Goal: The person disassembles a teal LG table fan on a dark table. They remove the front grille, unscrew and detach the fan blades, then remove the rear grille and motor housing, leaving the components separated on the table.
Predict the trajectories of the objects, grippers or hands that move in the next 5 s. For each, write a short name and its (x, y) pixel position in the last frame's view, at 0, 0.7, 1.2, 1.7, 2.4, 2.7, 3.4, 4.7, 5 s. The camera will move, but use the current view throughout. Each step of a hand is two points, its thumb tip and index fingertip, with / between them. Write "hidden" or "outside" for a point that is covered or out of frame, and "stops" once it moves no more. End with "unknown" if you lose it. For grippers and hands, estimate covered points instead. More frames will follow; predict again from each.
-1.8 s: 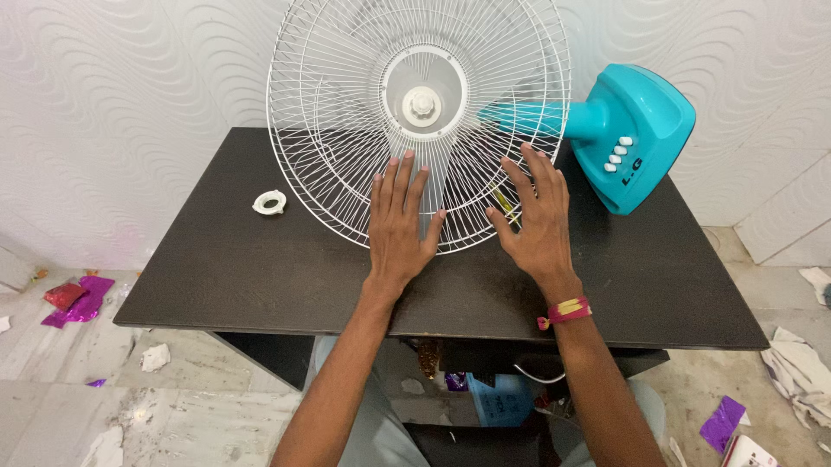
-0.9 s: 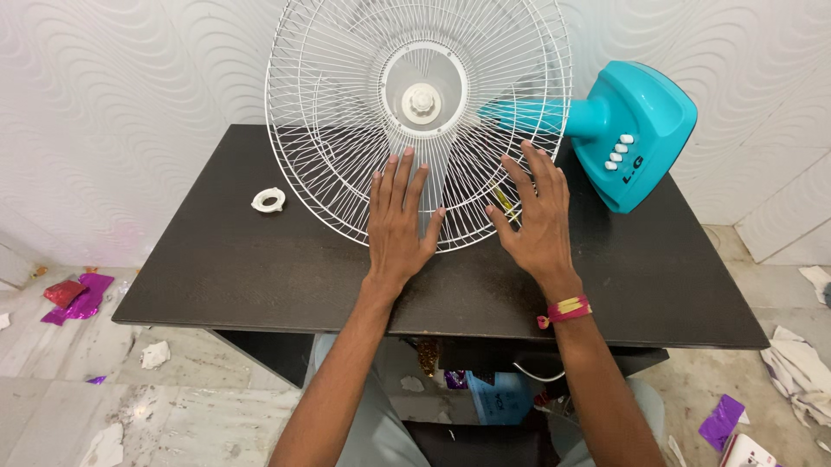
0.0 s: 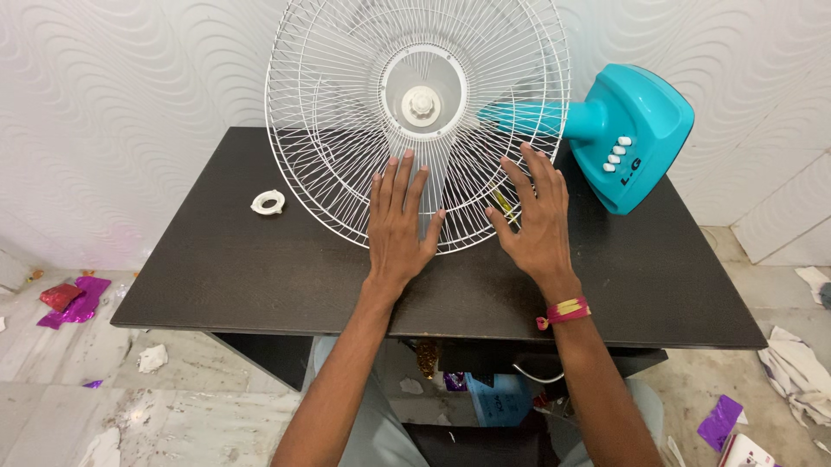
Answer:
white wire front grille: (422, 91) (422, 91) (419, 90) (422, 89) (421, 86) (415, 86) (306, 136) (149, 221) (155, 200)
white plastic ring nut: (267, 202) (267, 202) (267, 202) (267, 202) (267, 202) (267, 202) (267, 202) (267, 202) (241, 197)
left hand: (441, 210)/(423, 167) (442, 211)/(424, 168) (362, 186)/(316, 177) (361, 185)/(320, 177) (356, 199)/(312, 196) (328, 217)/(270, 223) (128, 286)/(188, 306) (222, 261)/(187, 297) (234, 258)/(197, 295)
right hand: (485, 212)/(506, 158) (501, 196)/(534, 152) (511, 187)/(557, 151) (503, 193)/(552, 155) (501, 202)/(550, 162) (514, 201)/(559, 158) (445, 220)/(472, 165) (308, 251)/(301, 212) (269, 252)/(276, 212)

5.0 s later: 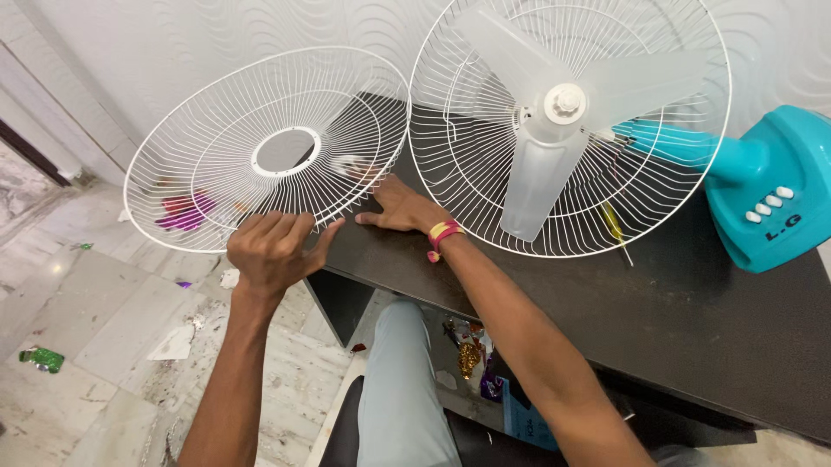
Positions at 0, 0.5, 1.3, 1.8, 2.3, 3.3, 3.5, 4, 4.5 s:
white wire front grille: (286, 152) (296, 171) (325, 158) (333, 159) (326, 158) (322, 156) stops
white plastic ring nut: (348, 165) hidden hidden hidden hidden hidden hidden (254, 330) (254, 330)
white blade cap knob: (565, 104) (565, 104) (565, 104) (549, 115) (554, 116) (582, 116) stops
translucent three-blade propeller: (560, 110) (560, 110) (560, 110) (545, 121) (548, 124) (567, 122) (563, 121) (562, 120) (557, 115)
left hand: (334, 218)/(297, 243) (347, 228)/(313, 244) (365, 229)/(338, 233) (369, 233)/(345, 237) (372, 232)/(348, 229) (365, 228)/(343, 227) (362, 216)/(342, 221) (427, 199)/(415, 183) (539, 248)/(499, 167)
right hand: (356, 221)/(370, 186) (382, 240)/(381, 210) (623, 146)/(629, 152) (688, 166)/(672, 168) (698, 170)/(695, 170) (725, 192)/(725, 190) (724, 193)/(717, 193) (716, 186)/(729, 182) (584, 170)/(582, 166)

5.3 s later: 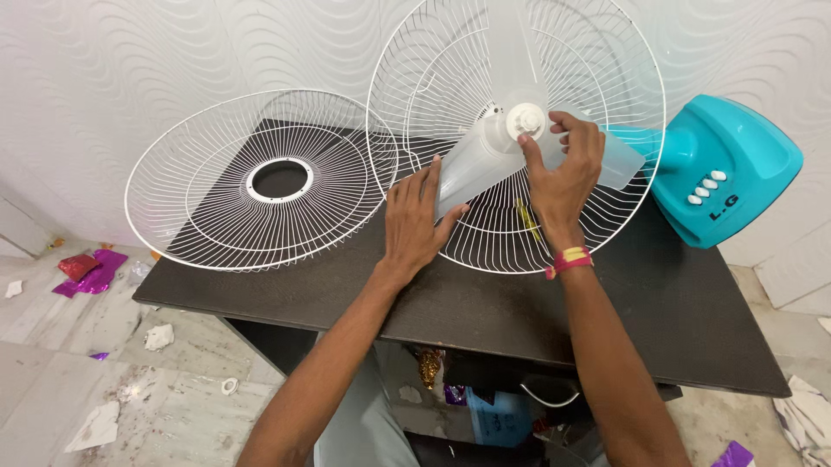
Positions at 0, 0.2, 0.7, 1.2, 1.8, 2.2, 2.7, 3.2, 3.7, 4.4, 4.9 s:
left hand: (467, 207)/(437, 158) (464, 207)/(435, 158) (454, 199)/(432, 156) (456, 200)/(432, 154) (448, 197)/(426, 151) (455, 198)/(425, 156) (485, 254)/(474, 190) (495, 282)/(514, 215) (459, 221)/(454, 178) (472, 234)/(457, 184) (467, 232)/(468, 196)
right hand: (521, 140)/(549, 121) (508, 134)/(539, 114) (518, 128)/(535, 114) (516, 124)/(530, 110) (517, 129)/(527, 108) (512, 128)/(530, 113) (514, 123)/(536, 117) (503, 123)/(548, 123) (506, 131)/(529, 113) (495, 132)/(537, 138) (496, 144)/(532, 113)

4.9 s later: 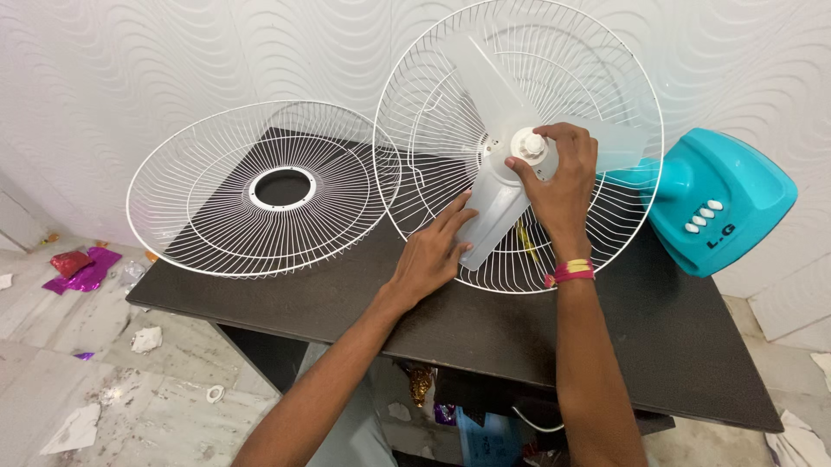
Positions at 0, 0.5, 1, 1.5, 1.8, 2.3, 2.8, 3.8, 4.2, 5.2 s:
left hand: (471, 250)/(473, 214) (448, 227)/(460, 207) (462, 229)/(462, 209) (466, 235)/(459, 210) (467, 236)/(460, 209) (469, 239)/(451, 196) stops
right hand: (503, 165)/(540, 138) (554, 198)/(573, 193) (673, 333)/(676, 332) (707, 361)/(702, 363) (691, 314)/(683, 317) (614, 166)/(608, 176) (520, 153)/(531, 134) (515, 174)/(551, 142) (505, 181)/(546, 140) (508, 181)/(548, 141)

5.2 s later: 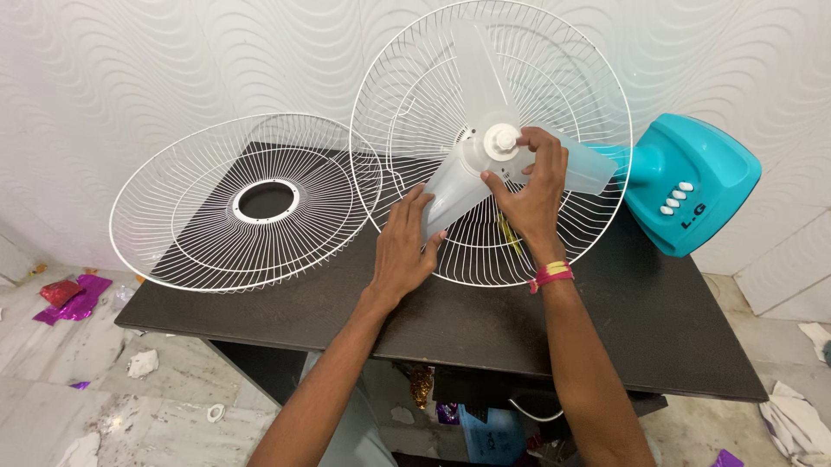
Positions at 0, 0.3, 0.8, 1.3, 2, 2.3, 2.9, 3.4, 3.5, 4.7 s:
white blade cap knob: (503, 141) (501, 141) (501, 140) (501, 140) (503, 140) (503, 140) (502, 143) (503, 143) (503, 143) (498, 270)
right hand: (482, 176)/(516, 135) (481, 178)/(515, 130) (482, 177)/(511, 130) (479, 180)/(516, 132) (480, 175)/(517, 148) (478, 177)/(515, 128) (479, 177)/(515, 143) (479, 179)/(516, 131) (480, 179)/(516, 132) (492, 166)/(499, 145)

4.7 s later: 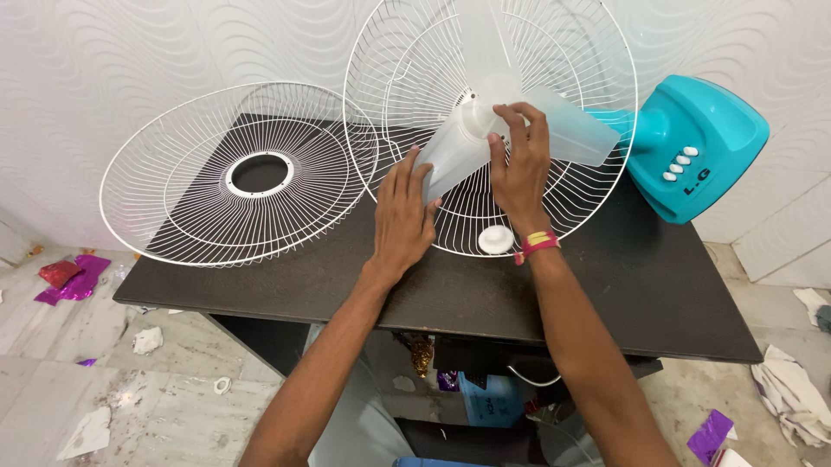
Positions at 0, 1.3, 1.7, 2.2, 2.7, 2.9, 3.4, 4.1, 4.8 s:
white blade cap knob: (496, 239) (413, 177) (318, 188) (314, 191) stops
translucent three-blade propeller: (497, 110) (495, 106) (494, 110) (494, 109) (498, 103) (497, 103) (507, 106) (504, 96) (284, 108)
left hand: (442, 199)/(429, 164) (408, 188)/(404, 177) (308, 180)/(305, 174) (322, 144)/(325, 147) (464, 127)/(437, 122) (500, 104)/(464, 103) (515, 104)/(498, 112) (508, 98)/(501, 96) (273, 103)/(278, 110)
right hand: (490, 130)/(496, 108) (497, 136)/(503, 118) (497, 137)/(502, 120) (501, 128)/(508, 118) (565, 122)/(545, 146) (568, 123)/(550, 145) (521, 120)/(519, 119) (541, 117)/(525, 108) (475, 143)/(485, 130)

